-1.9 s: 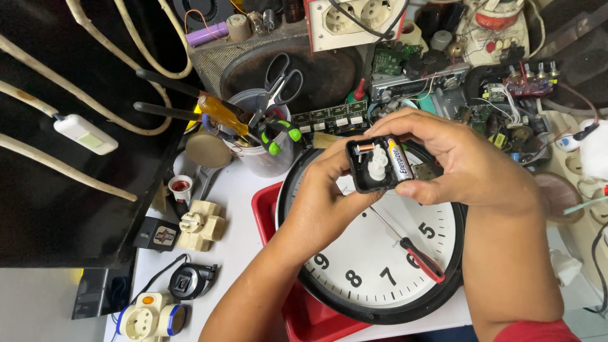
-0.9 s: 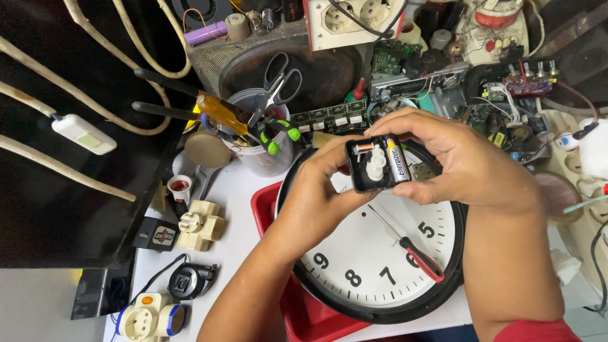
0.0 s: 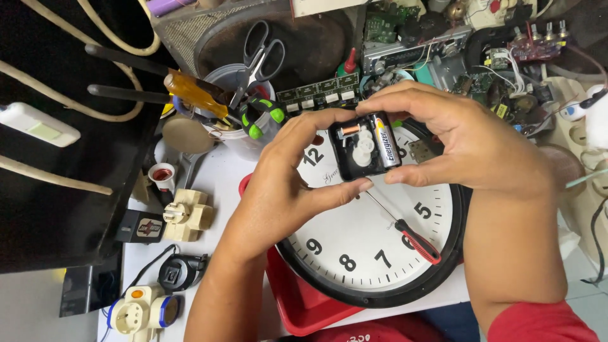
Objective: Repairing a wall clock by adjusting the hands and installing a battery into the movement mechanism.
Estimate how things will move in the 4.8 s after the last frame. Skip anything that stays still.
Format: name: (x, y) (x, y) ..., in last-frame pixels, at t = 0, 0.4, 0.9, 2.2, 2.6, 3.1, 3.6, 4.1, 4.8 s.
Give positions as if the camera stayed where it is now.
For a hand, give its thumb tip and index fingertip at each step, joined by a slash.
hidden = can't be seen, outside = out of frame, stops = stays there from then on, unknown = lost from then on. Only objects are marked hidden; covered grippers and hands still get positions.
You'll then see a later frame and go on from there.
black clock movement with battery: (365, 146) (363, 139) (353, 163) (338, 181) (332, 175) stops
translucent gray movement cover with red knob: (421, 151) (421, 151) (421, 151) (396, 153) (380, 161) (384, 167) (385, 164) (382, 164) (399, 151)
left hand: (369, 185)/(352, 117) (367, 173)/(349, 111) (357, 195)/(339, 140) (342, 209)/(326, 161) (336, 202)/(319, 158) (338, 207)/(321, 156) stops
right hand: (386, 180)/(360, 108) (433, 154)/(437, 122) (442, 168)/(432, 128) (401, 168)/(396, 137) (402, 172)/(381, 157) (369, 180)/(394, 148) (394, 185)/(382, 145) (395, 182)/(380, 149) (435, 155)/(418, 173)

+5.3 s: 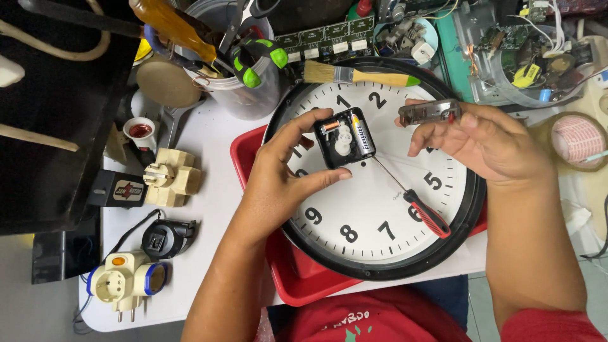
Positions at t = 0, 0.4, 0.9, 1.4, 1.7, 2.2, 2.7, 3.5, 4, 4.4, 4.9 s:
translucent gray movement cover with red knob: (429, 113) (429, 113) (424, 111) (424, 112) (422, 113) (420, 115) (420, 114) (396, 116) stops
right hand: (464, 120)/(433, 141) (464, 123)/(419, 99) (455, 124)/(414, 102) (454, 125)/(413, 104) (453, 125)/(412, 108) (451, 128)/(409, 104) (447, 128)/(410, 104) (399, 140)/(398, 99) (398, 142)/(397, 97) (399, 140)/(399, 98) (400, 136)/(399, 96)

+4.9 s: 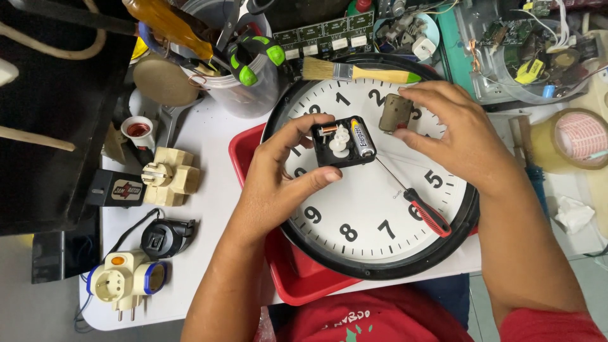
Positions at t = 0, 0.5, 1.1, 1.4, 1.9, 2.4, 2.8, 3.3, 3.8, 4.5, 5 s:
black clock movement with battery: (343, 143) (341, 136) (346, 139) (348, 138) (348, 138) (348, 138) (348, 138) (348, 136) (345, 136) (352, 147) (354, 148)
left hand: (339, 172)/(329, 120) (354, 172)/(321, 117) (359, 173)/(318, 125) (359, 175)/(319, 126) (358, 175)/(319, 127) (359, 176)/(320, 127) (359, 176)/(320, 126) (359, 174)/(323, 124) (354, 165)/(327, 115) (358, 170)/(345, 125) (361, 171)/(347, 127)
right hand: (400, 134)/(399, 94) (381, 163)/(366, 120) (378, 157)/(366, 122) (379, 156)/(370, 119) (380, 156)/(371, 119) (379, 156)/(370, 119) (380, 156)/(371, 119) (380, 156)/(375, 119) (374, 153)/(369, 126) (372, 174)/(377, 117) (372, 178)/(377, 125)

